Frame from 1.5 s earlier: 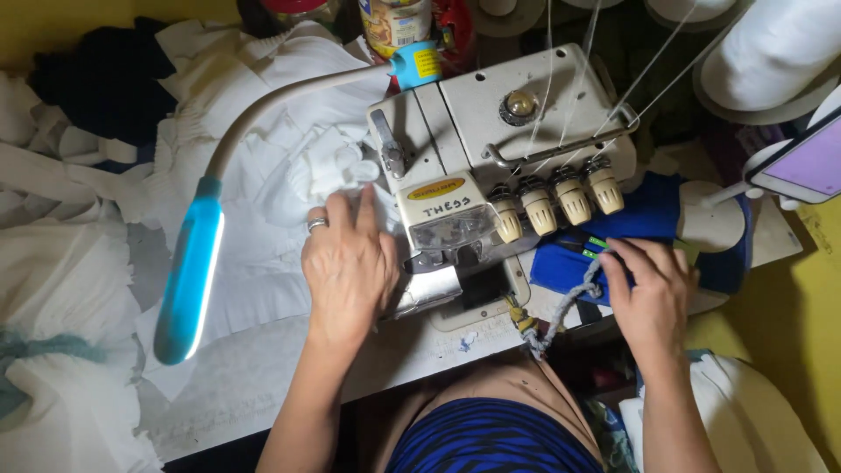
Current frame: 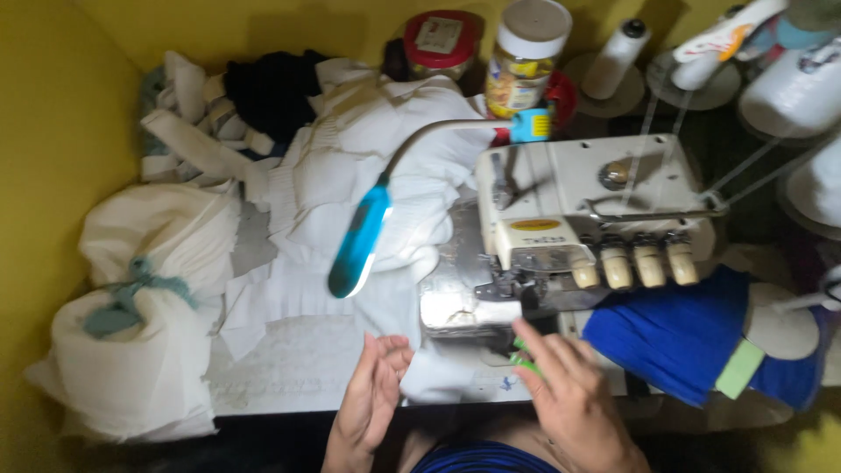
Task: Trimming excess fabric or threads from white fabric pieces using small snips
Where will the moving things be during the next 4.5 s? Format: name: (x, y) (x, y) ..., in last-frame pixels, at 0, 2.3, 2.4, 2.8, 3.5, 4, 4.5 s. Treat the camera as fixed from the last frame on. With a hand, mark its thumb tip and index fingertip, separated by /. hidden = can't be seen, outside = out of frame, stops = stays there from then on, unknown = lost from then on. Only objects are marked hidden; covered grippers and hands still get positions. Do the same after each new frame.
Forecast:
green-handled thread snips: (523, 355) (425, 400) (397, 435) (405, 416) (418, 387) (416, 372) hidden
bunch of white ribbed fabric pieces: (394, 296) hidden hidden (369, 410) (379, 402) (383, 421) outside
gray braided cord: hidden (538, 393) (527, 396) (518, 432) (539, 386) (536, 399) (529, 401)
right hand: (513, 368)/(516, 323) (428, 402)/(412, 385) (416, 424)/(402, 401) outside (444, 387)/(423, 373) (415, 392)/(416, 359) (439, 447)/(426, 425)

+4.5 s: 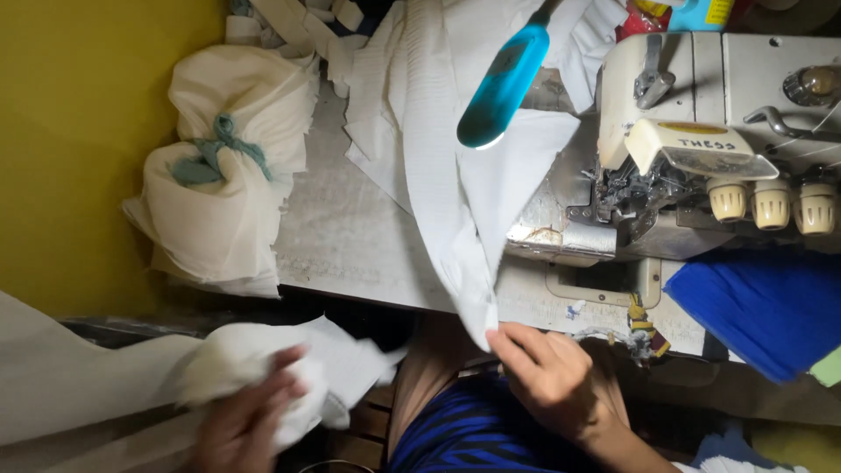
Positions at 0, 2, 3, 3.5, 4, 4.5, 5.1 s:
green-handled thread snips: hidden (452, 360) (488, 277) (489, 311) (449, 451) (475, 286) (481, 283)
bunch of white ribbed fabric pieces: (282, 374) (253, 336) (423, 325) (299, 383) (448, 319) (453, 331) (289, 355)
gray braided cord: (605, 334) (592, 341) (609, 341) (606, 337) (594, 370) (611, 337) (600, 338)
left hand: (288, 402)/(302, 384) (284, 367)/(303, 359) (433, 354)/(443, 353) (199, 410)/(228, 406) (469, 353)/(464, 340) (455, 358)/(452, 372) (248, 392)/(254, 379)
right hand: (502, 355)/(491, 334) (463, 355)/(472, 352) (477, 297)/(489, 260) (499, 313)/(479, 292) (458, 430)/(450, 411) (496, 294)/(484, 278) (487, 293)/(481, 269)

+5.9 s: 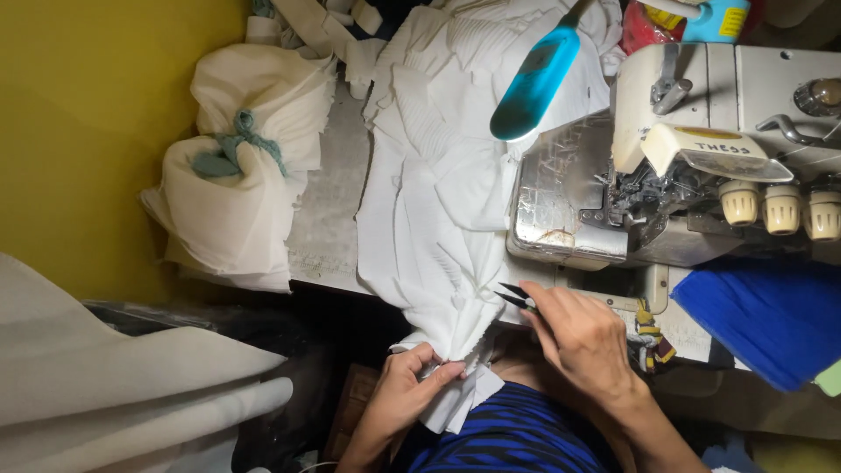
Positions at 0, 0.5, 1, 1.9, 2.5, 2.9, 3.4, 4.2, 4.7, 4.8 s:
green-handled thread snips: (519, 297) (507, 287) (475, 365) (496, 314) (491, 283) (480, 359) (548, 342) (482, 270) (470, 430) (455, 453)
bunch of white ribbed fabric pieces: (447, 342) (403, 352) (306, 335) (436, 330) (413, 352) (292, 356) (443, 324) (385, 354) (417, 355) (443, 350)
gray braided cord: (637, 340) (622, 339) (609, 349) (623, 332) (614, 332) (615, 344) (645, 337) (605, 334) (608, 365) (605, 372)
left hand: (463, 366)/(458, 375) (365, 362)/(348, 340) (288, 371)/(267, 357) (452, 378)/(454, 367) (385, 391)/(357, 357) (357, 395)/(368, 371) (477, 367)/(469, 379) (354, 388)/(352, 369) (410, 353)/(428, 346) (440, 339)/(464, 352)
right hand: (524, 311)/(523, 286) (476, 298)/(507, 262) (465, 355)/(478, 346) (499, 329)/(500, 303) (462, 299)/(497, 242) (497, 359)/(490, 344) (517, 359)/(524, 316) (493, 273)/(496, 270) (481, 408)/(467, 392) (463, 419)/(451, 407)

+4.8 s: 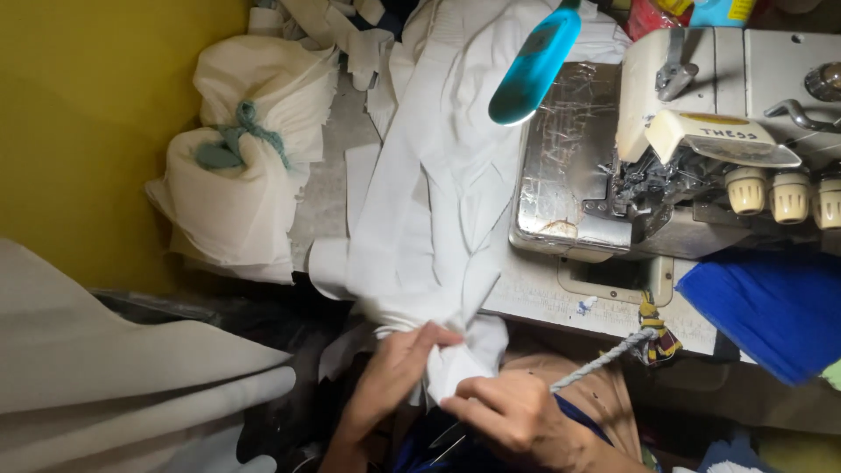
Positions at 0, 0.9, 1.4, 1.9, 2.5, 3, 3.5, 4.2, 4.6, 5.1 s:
green-handled thread snips: (451, 443) (499, 294) (485, 271) (503, 345) (513, 319) (475, 256) (477, 334) (469, 405) (487, 267) (477, 275)
bunch of white ribbed fabric pieces: (440, 342) (450, 349) (447, 354) (307, 340) (436, 338) (434, 334) (301, 370) (438, 315) (447, 339) (403, 328)
gray braided cord: (601, 361) (630, 327) (612, 328) (609, 338) (623, 330) (603, 324) (601, 338) (603, 351) (609, 330) (600, 328)
left hand: (437, 330)/(462, 343) (467, 369)/(472, 368) (444, 366)/(430, 346) (350, 367)/(363, 342) (460, 347)/(460, 360) (443, 351)/(442, 337) (250, 430)/(249, 434) (465, 330)/(464, 337) (456, 337)/(471, 333) (373, 339)/(380, 348)
right hand: (460, 409)/(448, 397) (513, 304)/(508, 281) (466, 286)/(486, 247) (503, 350)/(483, 325) (487, 353)/(494, 296) (462, 268)/(478, 232) (484, 343)/(474, 317) (468, 412)/(452, 380) (494, 279)/(497, 255) (452, 288)/(470, 249)

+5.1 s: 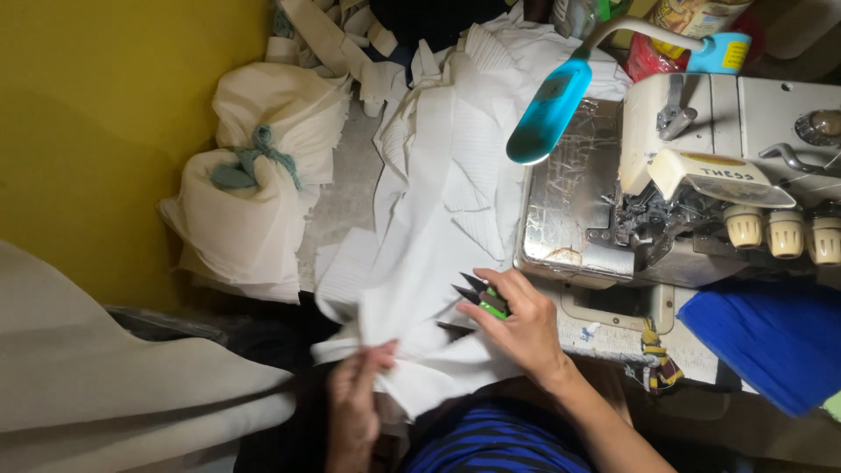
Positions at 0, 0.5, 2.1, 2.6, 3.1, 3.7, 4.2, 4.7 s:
green-handled thread snips: (485, 298) (772, 342) (782, 338) stops
bunch of white ribbed fabric pieces: (407, 348) (273, 395) (292, 458) (303, 411) (307, 442) (553, 456) (599, 459) (565, 406)
gray braided cord: (605, 353) (697, 395) (731, 380) stops
left hand: (377, 359)/(384, 368) (143, 423)/(182, 399) (267, 453)/(278, 347) outside/(200, 405) outside/(319, 384) outside (554, 443)/(566, 440) (516, 416)/(536, 392)
right hand: (459, 310)/(477, 272) (742, 344)/(768, 321) (404, 420)/(363, 424) (372, 399)/(356, 397) (344, 442)/(341, 443) (488, 412)/(474, 400) outside (536, 440)/(526, 400)

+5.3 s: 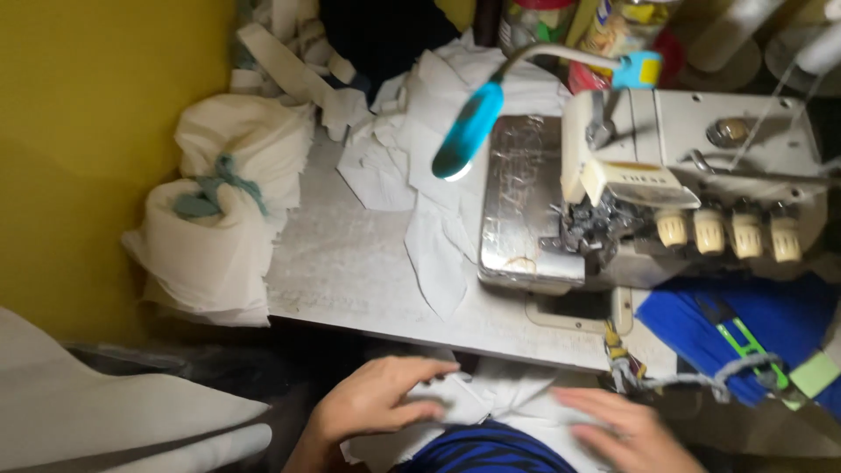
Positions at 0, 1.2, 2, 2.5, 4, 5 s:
green-handled thread snips: (735, 332) (730, 346) (544, 363) (553, 375) (381, 326) (457, 308)
bunch of white ribbed fabric pieces: (486, 401) (422, 398) stops
chain of white ribbed fabric pieces: (420, 158) (394, 199) (421, 211) (343, 184) (379, 248) (369, 267)
gray braided cord: (694, 380) (677, 395) hidden hidden (532, 361) (566, 359)
left hand: (442, 410)/(450, 361) (323, 262)/(302, 259) (426, 277)/(398, 288) (246, 262)/(251, 249) (350, 390)/(353, 385) outside
right hand: (580, 424)/(563, 393) (742, 336)/(722, 323) (525, 375)/(533, 325) (531, 387)/(534, 344) (392, 334)/(390, 317) (440, 316)/(450, 286)

